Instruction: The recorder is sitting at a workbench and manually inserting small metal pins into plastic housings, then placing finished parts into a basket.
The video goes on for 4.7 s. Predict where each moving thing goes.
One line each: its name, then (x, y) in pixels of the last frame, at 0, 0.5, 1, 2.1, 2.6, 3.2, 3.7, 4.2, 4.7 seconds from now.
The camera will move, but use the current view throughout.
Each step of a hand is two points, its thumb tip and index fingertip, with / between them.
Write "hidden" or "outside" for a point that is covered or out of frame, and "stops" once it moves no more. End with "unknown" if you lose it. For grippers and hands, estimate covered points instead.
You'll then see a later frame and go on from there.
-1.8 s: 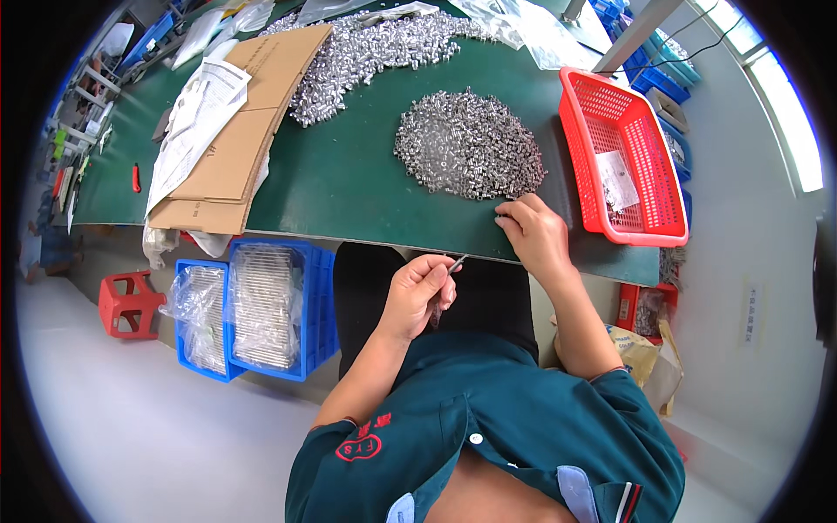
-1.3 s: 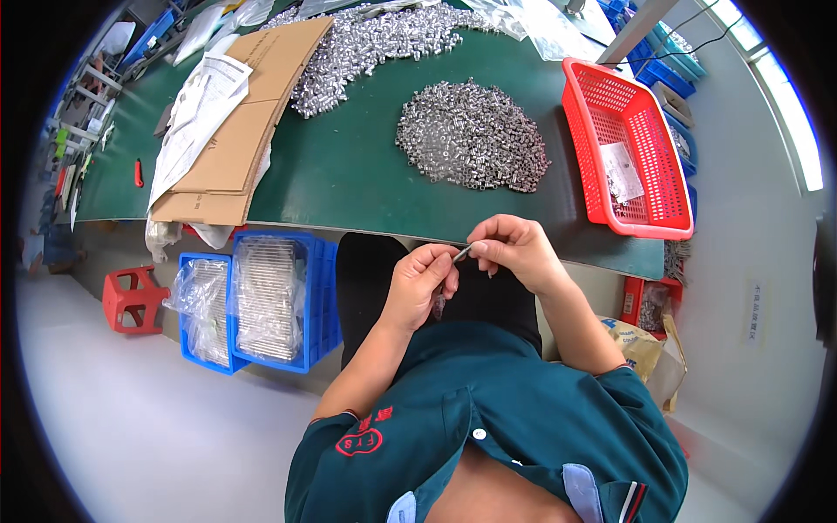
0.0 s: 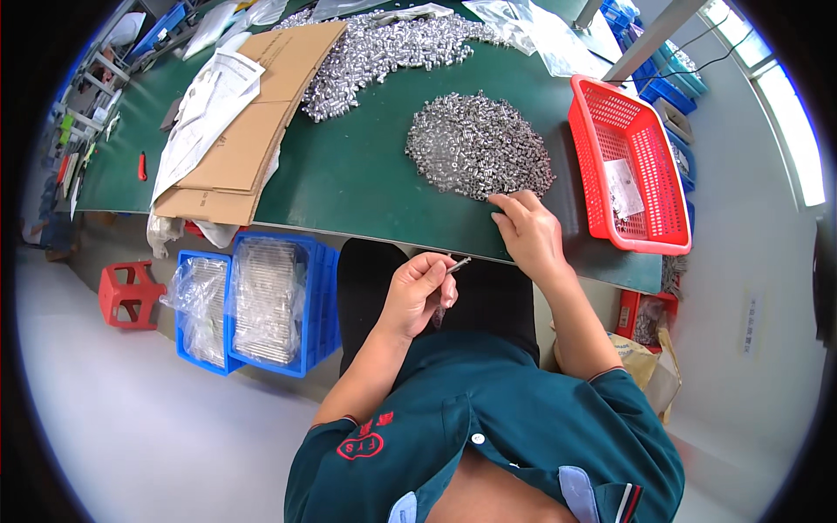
thin metal pin: (458, 264) (456, 264) (459, 261) (470, 274) (480, 268) (596, 198) (660, 182) (654, 174) (662, 171)
left hand: (439, 263)/(452, 265) (439, 262)/(451, 265) (441, 259)/(454, 261) (451, 265)/(466, 270) (463, 260)/(477, 265) (589, 179)/(596, 196) (663, 155)/(661, 186) (649, 168)/(648, 178) (643, 168)/(645, 174)
right hand: (501, 215)/(497, 200) (498, 221)/(499, 213) (474, 252)/(471, 250) (488, 268)/(487, 261) (499, 264)/(499, 256) (611, 203)/(609, 195) (661, 186)/(662, 179) (657, 182)/(656, 177) (680, 172)/(685, 170)

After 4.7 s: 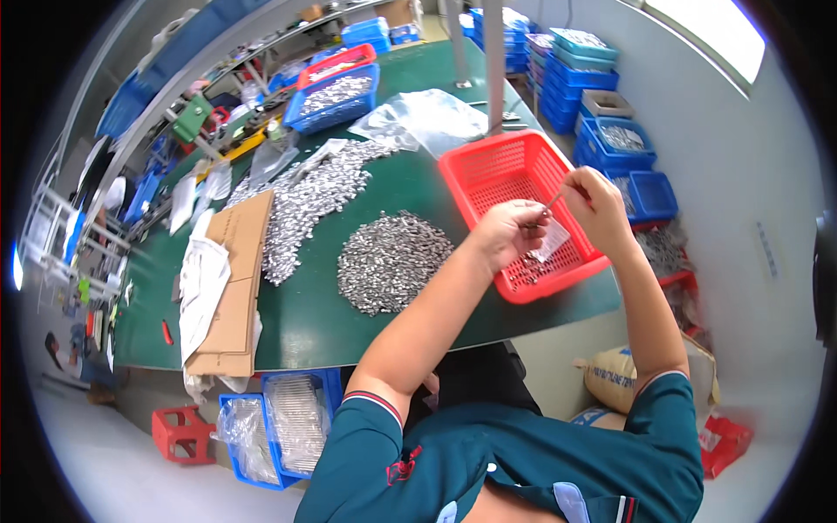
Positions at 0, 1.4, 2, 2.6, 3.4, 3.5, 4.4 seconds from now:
thin metal pin: (555, 200) (385, 352) (398, 356) (415, 357) (409, 358) stops
left hand: (538, 208)/(543, 212) (384, 361)/(391, 359) (395, 365)/(403, 363) (411, 366)/(416, 365) (404, 369)/(413, 368) stops
right hand: (568, 190)/(573, 185) (431, 316)/(426, 305) (434, 315)/(431, 309) (421, 350)/(419, 346) (427, 335)/(419, 322) (430, 326)/(422, 313) (427, 320)/(425, 315)

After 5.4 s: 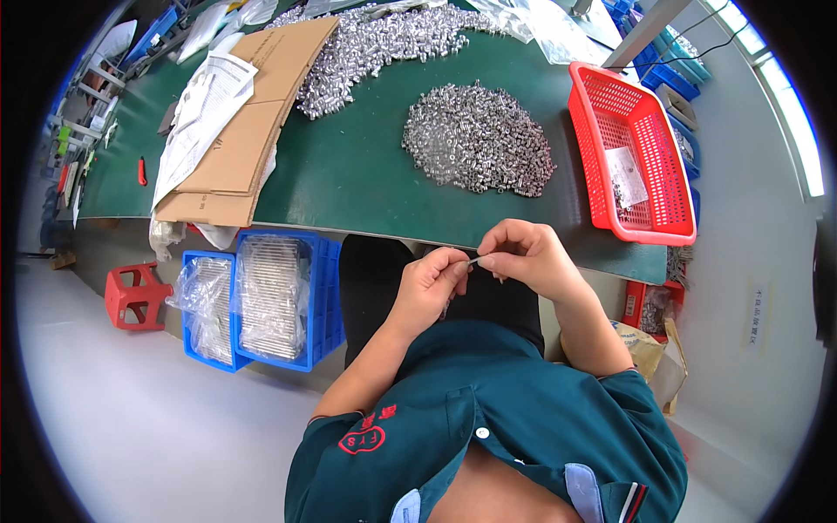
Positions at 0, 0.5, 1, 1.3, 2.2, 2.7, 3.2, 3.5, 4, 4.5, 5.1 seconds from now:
thin metal pin: (473, 260) (473, 255) (475, 253) (474, 251) (466, 246) (467, 252) (470, 251) (464, 247) (453, 240) (450, 236) (467, 246)
right hand: (485, 260)/(487, 253) (489, 241)/(482, 248) (485, 242)/(477, 245) (478, 255)/(469, 244) (502, 214)/(502, 206) (482, 243)/(479, 241) (476, 261)/(471, 246) (494, 202)/(491, 185) (483, 198)/(483, 189) (490, 207)/(492, 199) (488, 230)/(483, 231)

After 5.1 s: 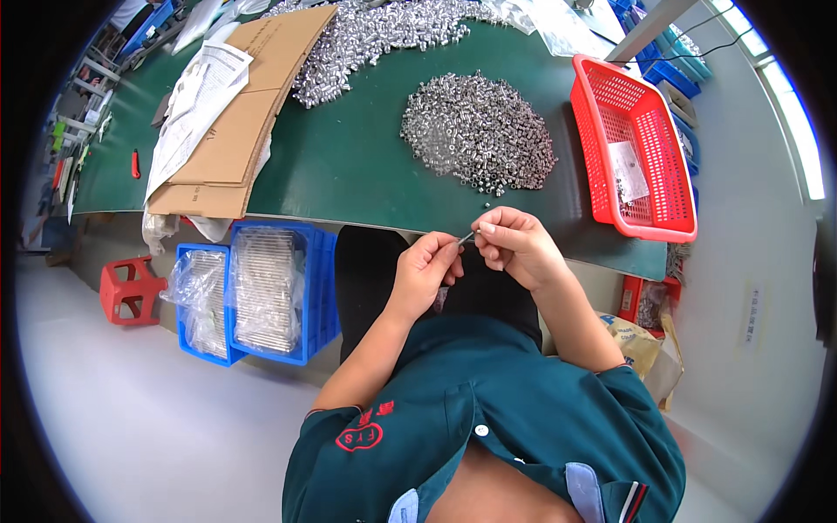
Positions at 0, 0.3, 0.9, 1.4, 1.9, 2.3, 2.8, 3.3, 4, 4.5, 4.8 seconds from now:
thin metal pin: (466, 239) (472, 257) (471, 263) (466, 253) (467, 263) (465, 251) (458, 244) (464, 251) (463, 247) (469, 258) (470, 250)
small silver metal sleeve: (487, 204) (487, 204) (487, 204) (487, 204) (487, 204) (487, 204) (480, 215) (474, 247) (471, 240) (473, 257) hidden
left hand: (454, 246)/(462, 251) (459, 260)/(464, 264) (457, 263)/(461, 267) (458, 255)/(464, 264) (465, 264)/(468, 275) (455, 257)/(460, 265) (447, 251)/(453, 259) (452, 257)/(456, 262) (450, 250)/(456, 262) (456, 258)/(462, 267) (462, 252)/(471, 260)
right hand: (487, 223)/(482, 224) (490, 242)/(486, 247) (493, 246)/(485, 253) (479, 241)/(479, 234) (473, 263)/(476, 257) (516, 212)/(513, 200) (491, 218)/(491, 212) (481, 239)/(480, 243) (486, 231)/(478, 234) (486, 253)/(485, 249) (477, 247)/(477, 242)

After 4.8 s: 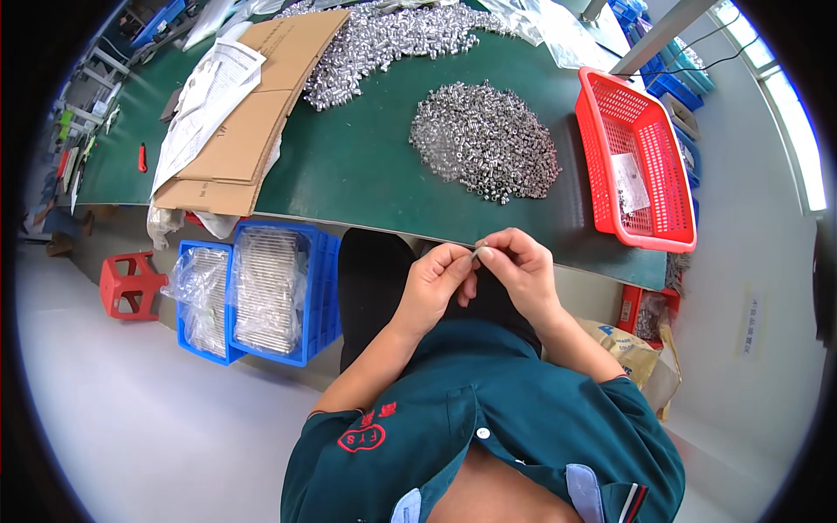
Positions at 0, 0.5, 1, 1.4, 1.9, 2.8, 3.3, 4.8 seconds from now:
thin metal pin: (475, 255) (455, 244) (455, 239) (466, 242) (470, 254) (473, 260) (472, 252) (470, 250)
left hand: (466, 257)/(475, 265) (443, 251)/(451, 259) (444, 248)/(450, 256) (454, 248)/(459, 254) (456, 256)/(460, 262) (460, 262)/(467, 270) (459, 256)/(468, 265) (456, 256)/(463, 263)
right hand: (482, 252)/(481, 248) (494, 206)/(492, 195) (494, 216)/(498, 208) (488, 228)/(488, 232) (485, 243)/(484, 250) (489, 242)/(482, 248) (477, 254)/(471, 242) (489, 238)/(489, 242)

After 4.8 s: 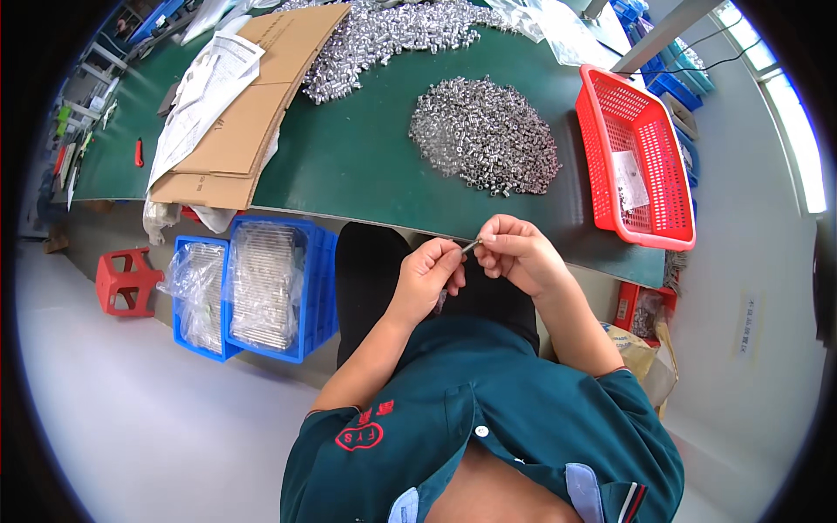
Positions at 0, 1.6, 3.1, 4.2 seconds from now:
right hand: (489, 233)/(488, 237) (504, 212)/(504, 203) (515, 209)/(515, 195) (510, 203)/(511, 197)

